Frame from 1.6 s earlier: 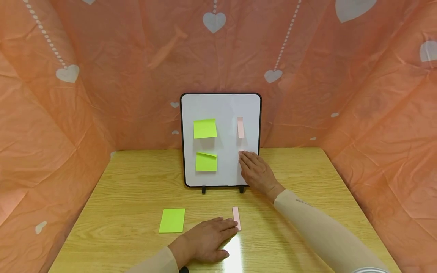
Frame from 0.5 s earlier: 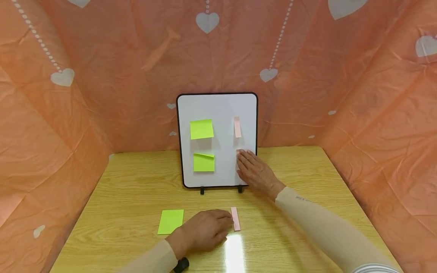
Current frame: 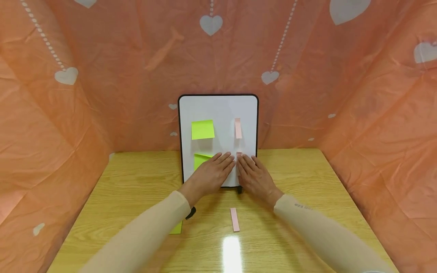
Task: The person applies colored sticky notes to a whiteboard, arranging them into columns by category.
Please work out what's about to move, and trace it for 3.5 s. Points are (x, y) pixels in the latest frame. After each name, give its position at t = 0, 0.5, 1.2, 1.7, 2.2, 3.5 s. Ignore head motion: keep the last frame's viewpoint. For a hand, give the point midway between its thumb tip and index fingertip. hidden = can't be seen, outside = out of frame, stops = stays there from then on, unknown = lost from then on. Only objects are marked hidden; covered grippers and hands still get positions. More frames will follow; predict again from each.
left hand: (228, 170) (233, 166) (234, 163) (232, 160) unknown

